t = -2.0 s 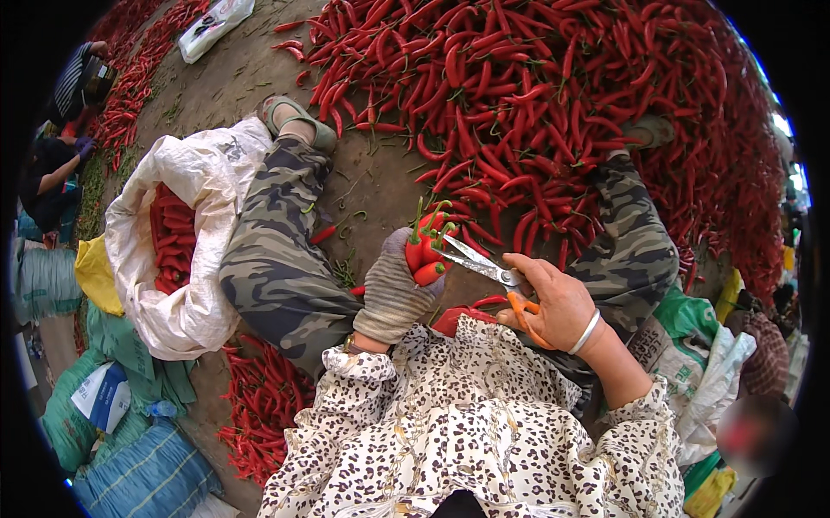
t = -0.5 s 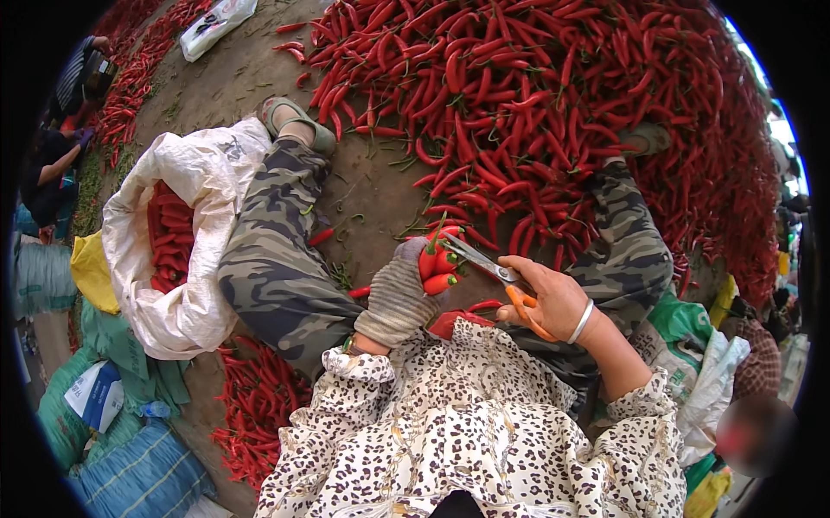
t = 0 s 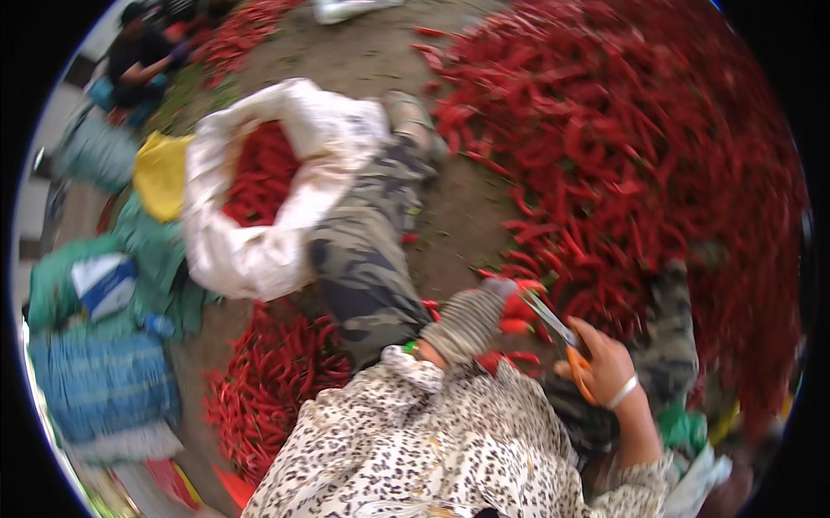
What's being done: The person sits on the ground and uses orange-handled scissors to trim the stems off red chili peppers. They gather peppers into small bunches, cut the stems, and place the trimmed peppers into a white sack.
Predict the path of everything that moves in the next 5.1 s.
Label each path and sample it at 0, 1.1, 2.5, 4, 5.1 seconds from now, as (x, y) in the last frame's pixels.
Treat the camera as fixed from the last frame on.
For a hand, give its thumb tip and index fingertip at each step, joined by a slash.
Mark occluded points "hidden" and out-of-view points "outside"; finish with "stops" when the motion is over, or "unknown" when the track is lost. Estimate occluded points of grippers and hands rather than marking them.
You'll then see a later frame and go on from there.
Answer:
orange-handled scissors: (569, 341) (574, 338) (685, 201) (667, 208) (667, 208)
left hand: (527, 329)/(532, 287) (512, 330)/(515, 290) (350, 186)/(358, 146) (510, 275)/(522, 244) (521, 247)/(520, 244)
right hand: (560, 367)/(577, 320) (554, 365)/(569, 331) (657, 205)/(681, 191) (514, 257)/(502, 266) (560, 277)/(569, 274)

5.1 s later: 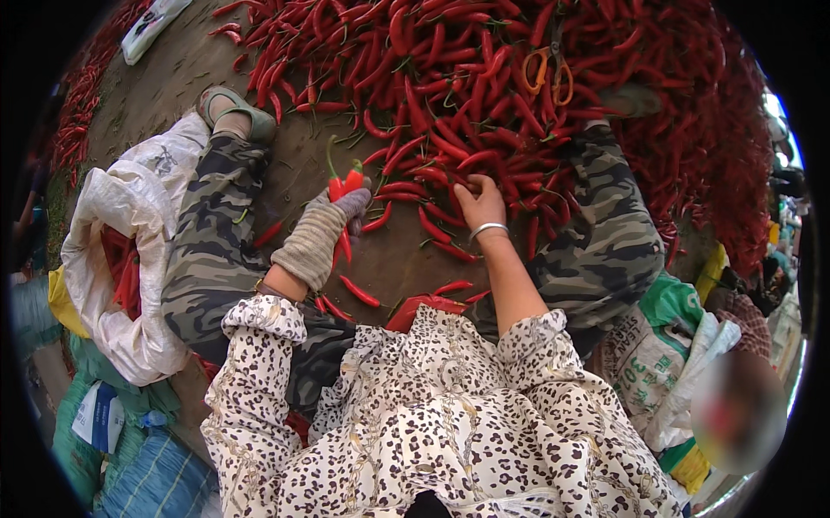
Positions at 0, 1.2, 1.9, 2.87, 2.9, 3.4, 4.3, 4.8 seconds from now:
bunch of red chili peppers: (345, 199) (346, 210) (328, 185) (371, 203) (373, 202) (353, 191) (418, 236) (342, 183)
left hand: (365, 193)/(370, 186) (370, 198)/(365, 198) (357, 176)/(343, 164) (381, 201)/(389, 191) (379, 200)/(387, 192) (367, 186)/(378, 186) (410, 247)/(413, 214) (362, 176)/(362, 176)
right hand: (447, 189)/(460, 180) (368, 240)/(357, 209) (422, 199)/(443, 185) (402, 194)/(387, 188) (395, 199)/(382, 191) (415, 187)/(408, 183) (423, 210)/(408, 214) (450, 170)/(467, 167)

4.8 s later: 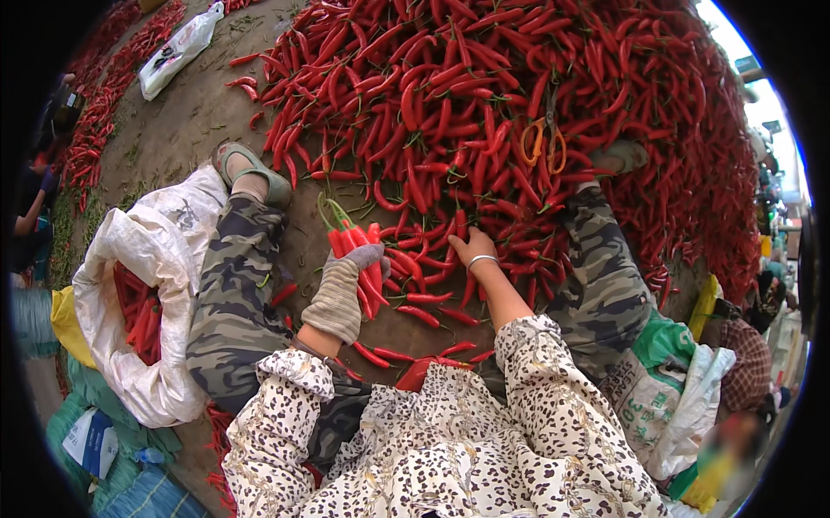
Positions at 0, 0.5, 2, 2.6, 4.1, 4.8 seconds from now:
bunch of red chili peppers: (358, 255) (368, 260) (355, 246) (349, 246) (377, 260) (403, 280)
left hand: (377, 250)/(376, 248) (385, 252)/(389, 249) (373, 234)/(366, 231) (368, 235)/(362, 233) (394, 257)/(390, 239) (412, 305)/(420, 278)
right hand: (451, 237)/(467, 232) (426, 196)/(431, 191) (439, 252)/(449, 232) (457, 274)/(451, 262) (422, 263)/(423, 246) (419, 254)/(423, 228)

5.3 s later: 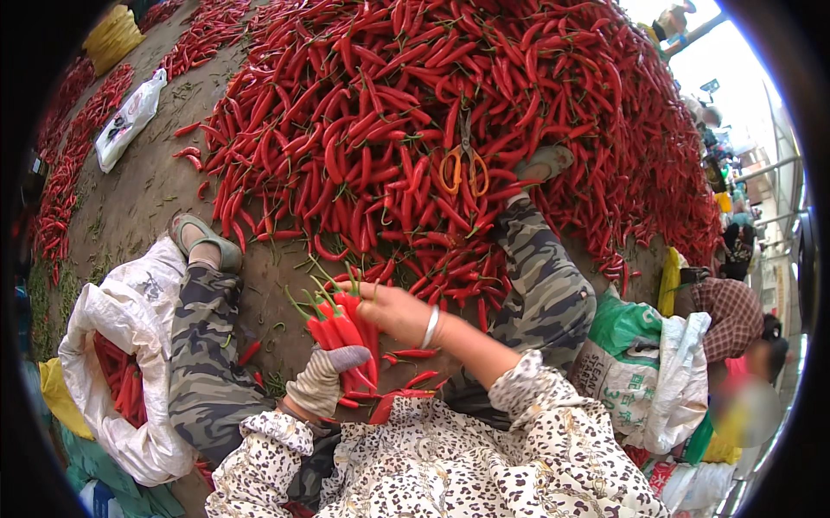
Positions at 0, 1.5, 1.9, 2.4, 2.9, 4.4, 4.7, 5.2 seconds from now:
orange-handled scissors: (464, 157) (434, 319) (418, 331) (423, 325) (426, 327) (439, 321) (432, 337) (429, 329)
bunch of red chili peppers: (345, 334) (323, 306) (326, 307) (328, 305) (340, 309) (363, 307) stops
left hand: (361, 349)/(361, 317) (329, 320)/(344, 293) (336, 322)/(341, 285) (338, 324)/(344, 288) (355, 331)/(348, 291) (367, 331)/(356, 295) (365, 331)/(358, 294) (371, 336)/(355, 295)
right hand: (358, 300)/(346, 282) (430, 347)/(429, 317) (414, 359)/(419, 325) (415, 353)/(422, 316) (415, 351)/(427, 317) (432, 347)/(441, 312) (429, 366)/(433, 323) (424, 356)/(434, 321)

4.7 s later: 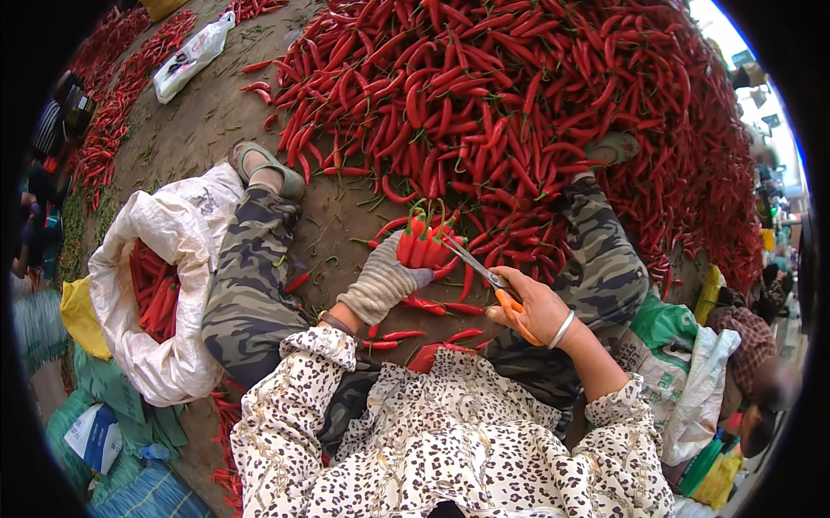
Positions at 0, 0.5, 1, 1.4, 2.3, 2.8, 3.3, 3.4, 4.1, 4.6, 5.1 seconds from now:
orange-handled scissors: (497, 284) (492, 276) (481, 284) (494, 279) (496, 274) (484, 290) (486, 277) (490, 273) (483, 288) (496, 255) (483, 254)
bunch of red chili peppers: (424, 249) (428, 248) (424, 250) (428, 251) (434, 262) (427, 260) (436, 259) (435, 254) (118, 283) hidden hidden
left hand: (425, 273)/(425, 236) (433, 277)/(423, 235) (428, 274)/(431, 232) (431, 277)/(420, 238) (429, 289)/(421, 251) (428, 286)/(420, 250) (429, 285)/(422, 250) (432, 281)/(424, 249) (151, 280)/(119, 275) (235, 232)/(216, 213) (350, 255)/(338, 246)
right hand: (487, 314)/(496, 274) (483, 304)/(497, 272) (471, 314)/(485, 278) (480, 304)/(492, 274) (485, 300)/(492, 278) (472, 326)/(483, 279) (471, 305)/(484, 271) (475, 292)/(485, 268) (485, 267)/(476, 267) (484, 254)/(490, 247) (483, 265)/(493, 240)

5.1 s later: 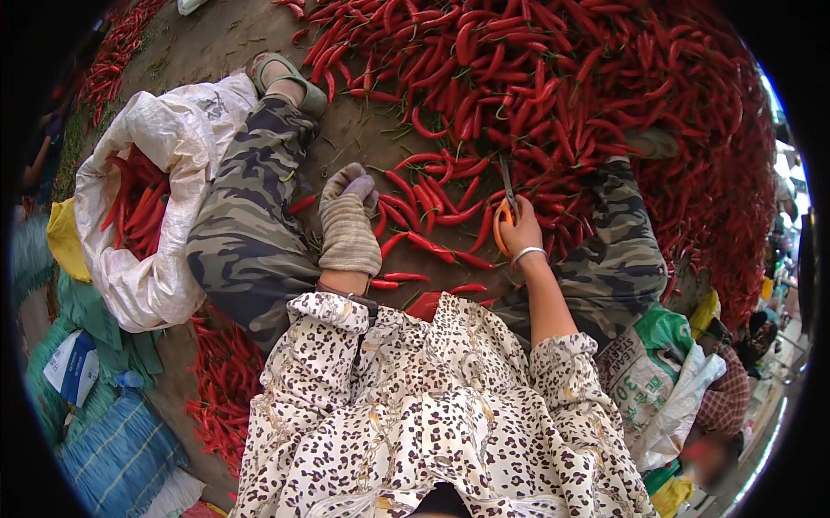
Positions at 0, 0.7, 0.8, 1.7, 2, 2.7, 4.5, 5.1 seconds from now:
orange-handled scissors: (510, 207) (588, 68) (586, 65) (569, 77) stops
bunch of red chili peppers: hidden hidden hidden (451, 207) (458, 196) (324, 168) (344, 191) (351, 188)
left hand: (368, 180)/(355, 168) (417, 192)/(413, 181) (420, 190)/(417, 179) (323, 176)/(317, 163) (369, 179)/(365, 167) (343, 156)/(344, 156) (357, 168)/(351, 156) (366, 166)/(363, 156)
right hand: (502, 219)/(517, 196) (568, 85)/(590, 71) (569, 95)/(585, 81) (445, 216)/(445, 220) (453, 204)/(443, 211) (432, 245)/(428, 234) (412, 175)/(411, 166) (403, 230)/(406, 211)

